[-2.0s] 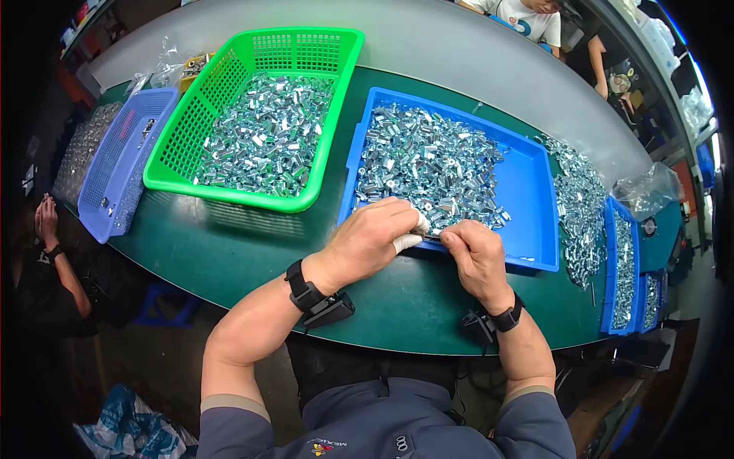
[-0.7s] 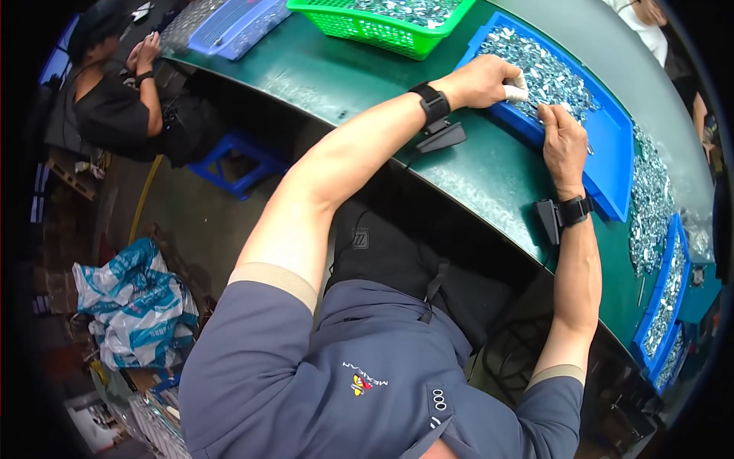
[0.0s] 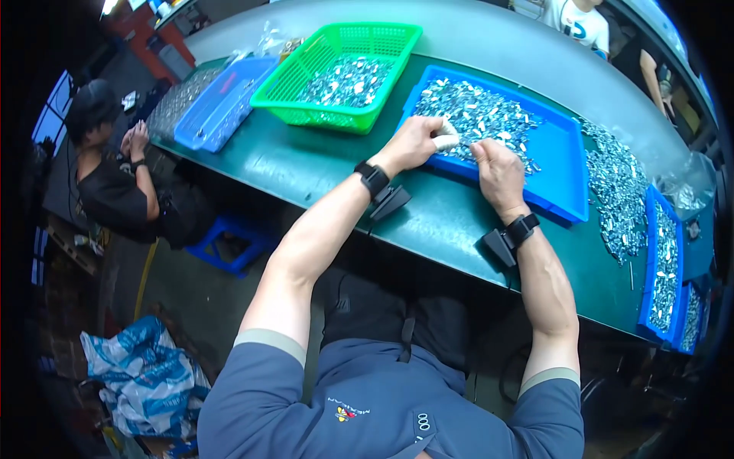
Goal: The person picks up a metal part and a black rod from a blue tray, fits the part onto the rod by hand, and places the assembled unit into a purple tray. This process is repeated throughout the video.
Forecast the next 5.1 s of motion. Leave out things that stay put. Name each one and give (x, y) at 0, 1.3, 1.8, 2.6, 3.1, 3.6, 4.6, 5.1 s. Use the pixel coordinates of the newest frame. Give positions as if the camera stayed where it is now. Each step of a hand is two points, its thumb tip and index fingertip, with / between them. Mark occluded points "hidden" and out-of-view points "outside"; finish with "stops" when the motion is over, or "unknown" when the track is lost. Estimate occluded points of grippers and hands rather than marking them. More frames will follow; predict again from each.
small silver metal part: hidden hidden hidden hidden hidden hidden (428, 131) (449, 144)
left hand: (457, 142)/(453, 140) (425, 151)/(422, 142) (441, 152)/(437, 143) (445, 158)/(447, 148) (446, 157)/(446, 148) (434, 139)/(434, 133) (428, 144)/(430, 136) (443, 145)/(443, 137)
right hand: (473, 145)/(478, 148) (466, 148)/(472, 145) (468, 151)/(470, 147) (467, 153)/(472, 157) (464, 156)/(471, 163) (471, 151)/(476, 150) (465, 153)/(469, 151) (470, 150)/(474, 147)

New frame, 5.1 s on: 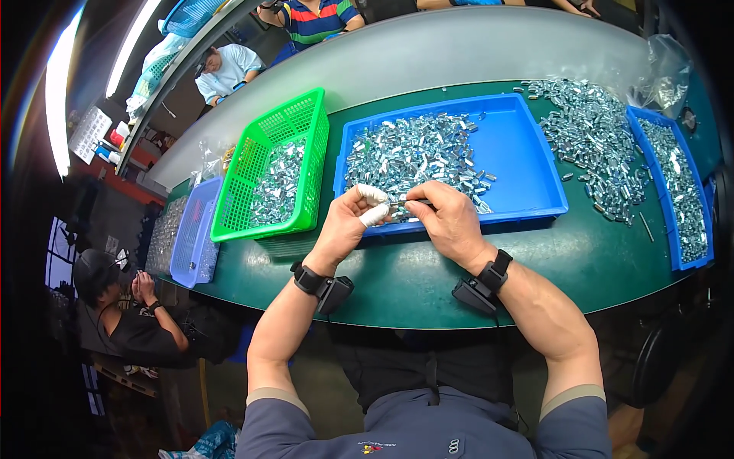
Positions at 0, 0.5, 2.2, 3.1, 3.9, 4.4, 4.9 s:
small silver metal part: hidden hidden hidden (384, 199) (400, 198) stops
left hand: (386, 208)/(383, 199) (389, 213)/(386, 204) (375, 218)/(372, 212) (380, 198)/(381, 191) (392, 204)/(392, 195) (395, 206)/(394, 197) (394, 205)/(396, 199)

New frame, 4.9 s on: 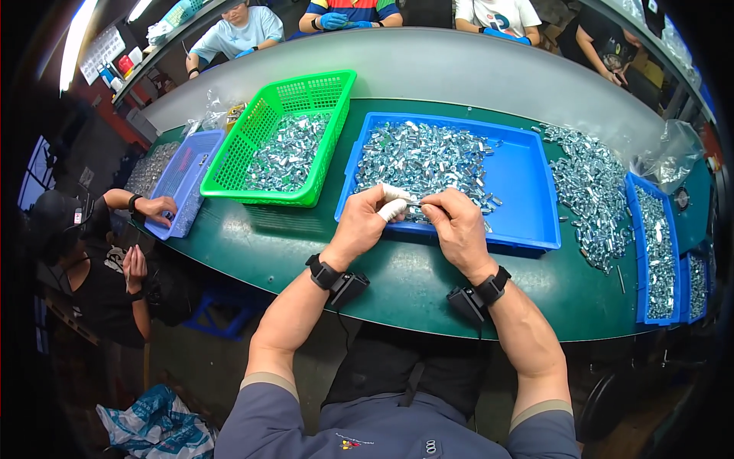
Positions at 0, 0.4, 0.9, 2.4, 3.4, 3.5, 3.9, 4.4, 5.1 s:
thin black rod: (422, 204) (448, 201) (456, 211) (434, 211) (438, 211) (438, 211) (430, 212) (433, 215) (446, 200)
left hand: (402, 205)/(405, 200) (306, 154)/(303, 147) (412, 220)/(413, 210) (412, 216)/(413, 207) (414, 211)/(416, 204) (414, 211)/(417, 204) (415, 217)/(417, 210) (416, 219)/(415, 212) (376, 189)/(371, 195)
right hand: (426, 208)/(427, 204) (442, 204)/(442, 198) (452, 216)/(452, 209) (434, 214)/(432, 210) (433, 212)/(434, 207) (434, 213)/(435, 206) (434, 218)/(435, 214) (434, 220)/(435, 217) (444, 204)/(446, 200)

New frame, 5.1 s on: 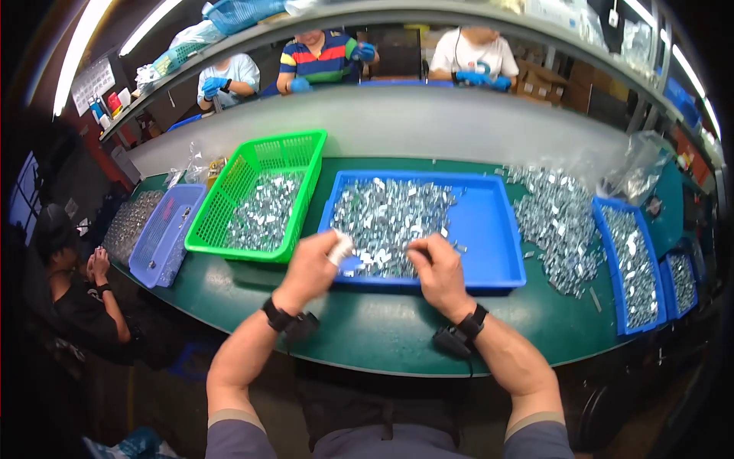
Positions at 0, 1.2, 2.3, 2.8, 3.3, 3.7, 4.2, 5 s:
thin black rod: (413, 249) (401, 255) (397, 258) (395, 259) (404, 255) (401, 256) stops
small silver metal part: hidden (375, 240) (387, 255) (377, 256) hidden hidden hidden hidden
left hand: (346, 243)/(343, 248) (373, 245)/(374, 236) (380, 258)/(380, 252) (367, 257)/(369, 253) (263, 215)/(260, 208) (340, 241)/(343, 228) (366, 254)/(367, 244) (371, 258)/(372, 247)
right hand: (411, 253)/(413, 248) (400, 260)/(402, 254) (399, 255)/(409, 261) (397, 262)/(402, 257) (400, 262)/(407, 256) (400, 260)/(405, 255) (401, 260)/(401, 253) (396, 256)/(399, 258)

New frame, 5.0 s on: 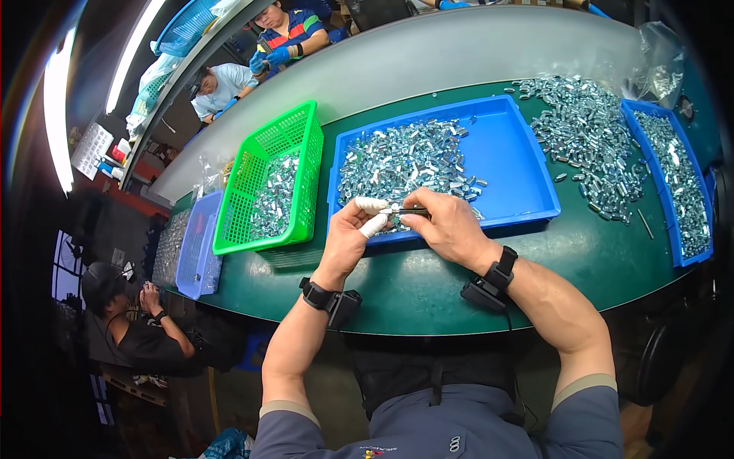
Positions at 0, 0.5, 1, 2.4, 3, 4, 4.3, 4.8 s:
small silver metal part: hidden hidden hidden (372, 212) (391, 216) (393, 221) (393, 221) (384, 217)
left hand: (384, 217)/(384, 206) (386, 220)/(384, 209) (384, 218)/(385, 210) (368, 215)/(366, 210) (385, 225)/(385, 214) (388, 229)/(385, 218) (387, 227)/(385, 218) (377, 220)/(377, 213)

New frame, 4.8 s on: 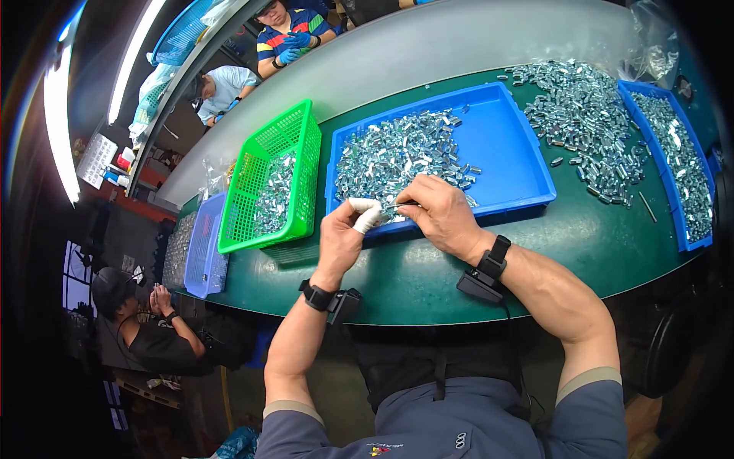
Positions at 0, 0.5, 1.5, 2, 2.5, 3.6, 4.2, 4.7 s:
left hand: (374, 212)/(374, 205) (306, 200)/(302, 188) (375, 210)/(374, 202) (371, 206)/(376, 197) (381, 209)/(382, 201) (382, 212)/(383, 204) (340, 198)/(341, 195) (339, 201)/(336, 186)

